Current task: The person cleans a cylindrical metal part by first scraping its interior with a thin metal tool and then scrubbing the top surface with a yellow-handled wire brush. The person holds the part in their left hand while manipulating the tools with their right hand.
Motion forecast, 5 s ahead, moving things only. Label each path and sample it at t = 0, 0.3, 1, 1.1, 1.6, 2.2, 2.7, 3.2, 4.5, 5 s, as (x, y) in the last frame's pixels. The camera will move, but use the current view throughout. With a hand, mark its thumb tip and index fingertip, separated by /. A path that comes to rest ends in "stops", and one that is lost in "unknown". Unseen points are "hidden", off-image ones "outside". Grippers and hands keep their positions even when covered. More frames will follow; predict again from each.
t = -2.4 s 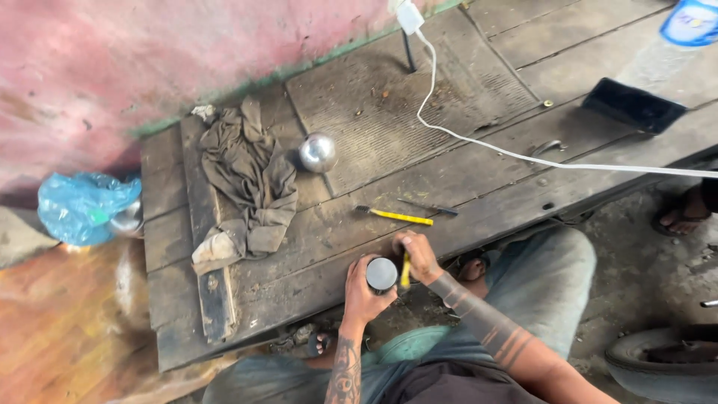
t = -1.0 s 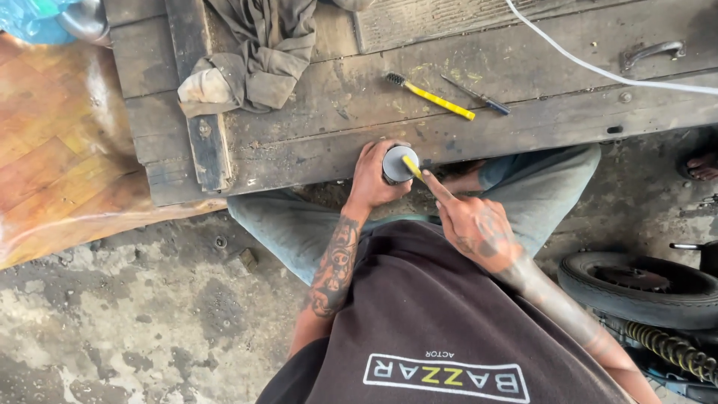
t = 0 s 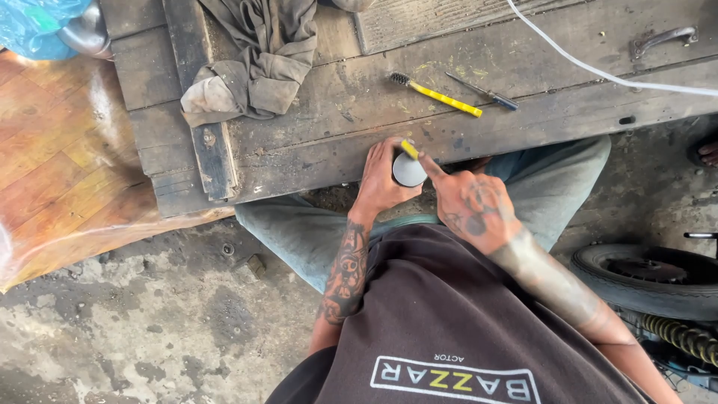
yellow-handled wire brush: (427, 165) (427, 169) (444, 162) (445, 161) (448, 172) (457, 154) (452, 149) (442, 142) (455, 138) (456, 135)
right hand: (434, 174)/(435, 178) (438, 183)/(440, 180) (456, 176)/(440, 149) (451, 177)/(442, 157) (456, 161)/(474, 180) (437, 161)/(473, 155) (427, 161)/(455, 148) (416, 152)/(442, 140) (426, 150)/(455, 137) (427, 144)/(456, 137)

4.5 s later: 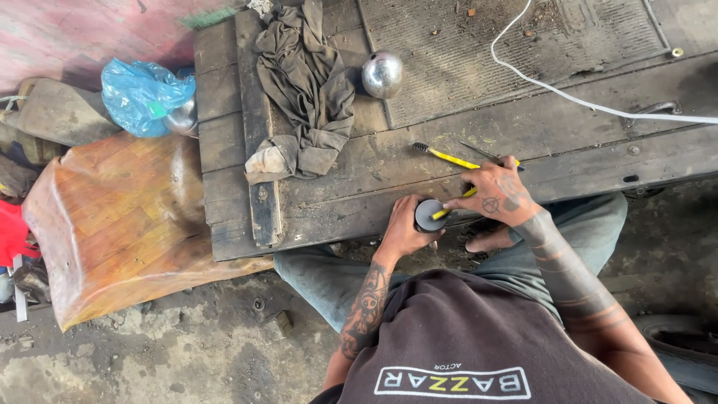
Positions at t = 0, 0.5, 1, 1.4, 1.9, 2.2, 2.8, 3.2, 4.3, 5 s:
cylindrical metal part: (430, 215) (429, 212) (429, 214) (427, 214) (426, 217) (426, 218) (425, 214) (425, 212) (413, 215) (410, 220)
yellow-handled wire brush: (470, 193) (471, 190) (463, 194) (460, 194) (443, 194) (444, 192) (445, 203) (438, 216) (431, 225) (429, 226)
left hand: (441, 237)/(431, 202) (439, 236)/(433, 200) (439, 234)/(423, 202) (438, 236)/(423, 201) (434, 239)/(421, 202) (434, 240)/(421, 202) (434, 236)/(424, 208) (423, 241)/(419, 203) (408, 252)/(398, 236) (422, 247)/(413, 239)
right hand: (446, 203)/(471, 192) (446, 198)/(471, 192) (441, 201)/(464, 191) (438, 200)/(462, 191) (424, 207)/(446, 191) (426, 206)/(443, 187) (426, 227)/(438, 194) (413, 231)/(433, 206) (409, 238)/(421, 204) (412, 240)/(410, 201)

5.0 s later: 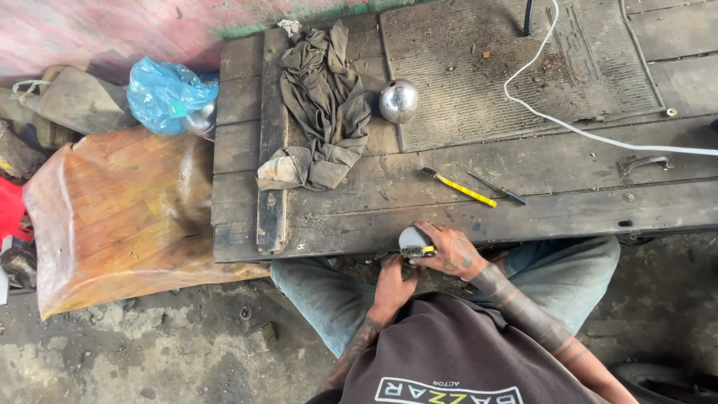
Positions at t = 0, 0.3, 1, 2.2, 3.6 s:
cylindrical metal part: (413, 242) (419, 241) (428, 242) (414, 243) (423, 242)
yellow-handled wire brush: (431, 249) (432, 241) (464, 215) (479, 227) (467, 220)
left hand: (422, 269)/(413, 261) (425, 267)/(405, 254) (437, 262)/(420, 230) (430, 263)/(409, 231) (433, 261)/(419, 228)
right hand: (413, 262)/(415, 224) (420, 260)/(415, 220) (459, 215)/(466, 215) (471, 231)/(465, 225) (457, 226)/(456, 219)

